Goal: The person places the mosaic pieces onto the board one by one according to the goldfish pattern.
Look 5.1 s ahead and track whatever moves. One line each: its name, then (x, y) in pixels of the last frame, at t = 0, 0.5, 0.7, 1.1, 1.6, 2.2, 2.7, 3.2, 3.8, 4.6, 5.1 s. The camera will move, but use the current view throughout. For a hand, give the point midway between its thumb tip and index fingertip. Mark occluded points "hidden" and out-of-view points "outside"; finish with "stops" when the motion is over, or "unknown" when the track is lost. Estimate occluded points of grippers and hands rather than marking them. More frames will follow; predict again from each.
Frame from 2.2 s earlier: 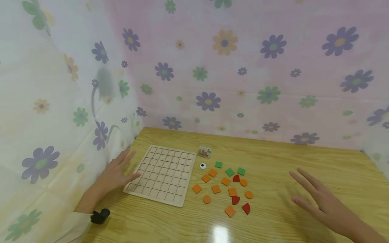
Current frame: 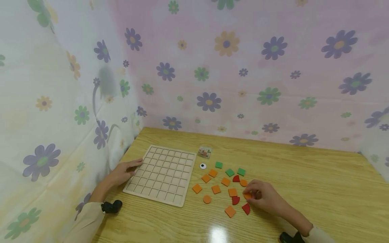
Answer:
round orange mosaic piece: (248, 196) (245, 194) (239, 190) (223, 182) (200, 177) (179, 168) (163, 164) (151, 160) (146, 160) stops
right hand: (249, 199) (246, 197) (240, 192) (223, 184) (201, 179) (180, 171) (162, 166) (151, 163) (147, 163) (150, 164) (165, 174)

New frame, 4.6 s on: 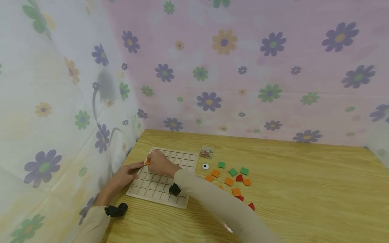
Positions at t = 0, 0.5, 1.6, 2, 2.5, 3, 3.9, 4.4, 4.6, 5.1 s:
round orange mosaic piece: (247, 182) (247, 182) (247, 182) (247, 182) (247, 182) (247, 182) (247, 183) (245, 183) (244, 183) (234, 182)
right hand: (151, 166) (167, 176) (216, 182) (231, 179) (245, 178) (254, 182) (251, 185) (249, 185) (248, 185) (236, 185)

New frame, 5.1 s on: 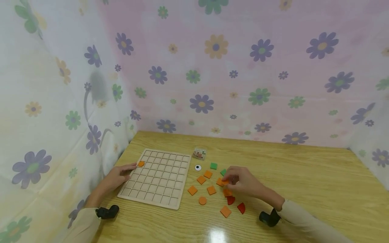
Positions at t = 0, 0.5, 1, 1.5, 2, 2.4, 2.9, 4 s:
round orange mosaic piece: (226, 182) (203, 183) (187, 181) (171, 180) (157, 177) (145, 175) (138, 173) (132, 177)
right hand: (227, 184) (206, 185) (188, 184) (174, 183) (158, 180) (146, 177) (139, 177) (139, 181)

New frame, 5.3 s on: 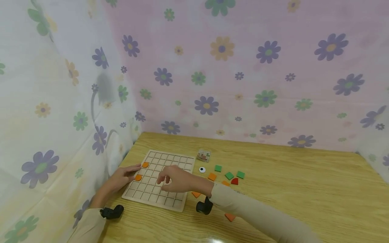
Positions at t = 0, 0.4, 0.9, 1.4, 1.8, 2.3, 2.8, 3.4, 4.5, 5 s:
round orange mosaic piece: (207, 204) (207, 204) (207, 204) (207, 204) (207, 204) (207, 204) (205, 206) (204, 205) (193, 199) (179, 195)
right hand: (163, 188) (176, 192) (192, 195) (201, 198) (205, 202) (208, 206) (206, 209) (205, 209) (195, 202) (180, 198)

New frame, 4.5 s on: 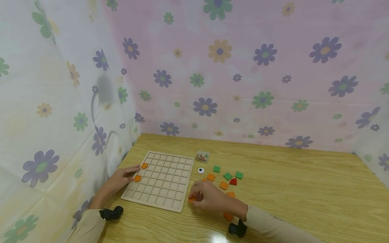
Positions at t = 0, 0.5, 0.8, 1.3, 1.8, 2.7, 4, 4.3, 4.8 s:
round orange mosaic piece: (192, 199) (178, 195) (169, 194) (159, 190) (150, 188) (139, 189) stops
right hand: (193, 202) (178, 198) (169, 197) (159, 194) (150, 191) (141, 190) (178, 193) (197, 195) (226, 191)

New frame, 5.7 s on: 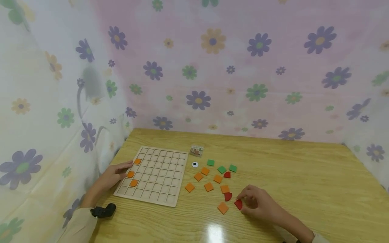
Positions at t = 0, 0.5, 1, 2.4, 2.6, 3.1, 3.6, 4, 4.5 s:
red quarter-circle mosaic piece: (239, 204) (238, 204) (239, 201) (232, 201) (226, 197) (197, 180) (178, 171) (165, 168) (153, 165)
right hand: (242, 207) (241, 207) (239, 205) (234, 204) (228, 200) (199, 183) (180, 175) (166, 171) (155, 167)

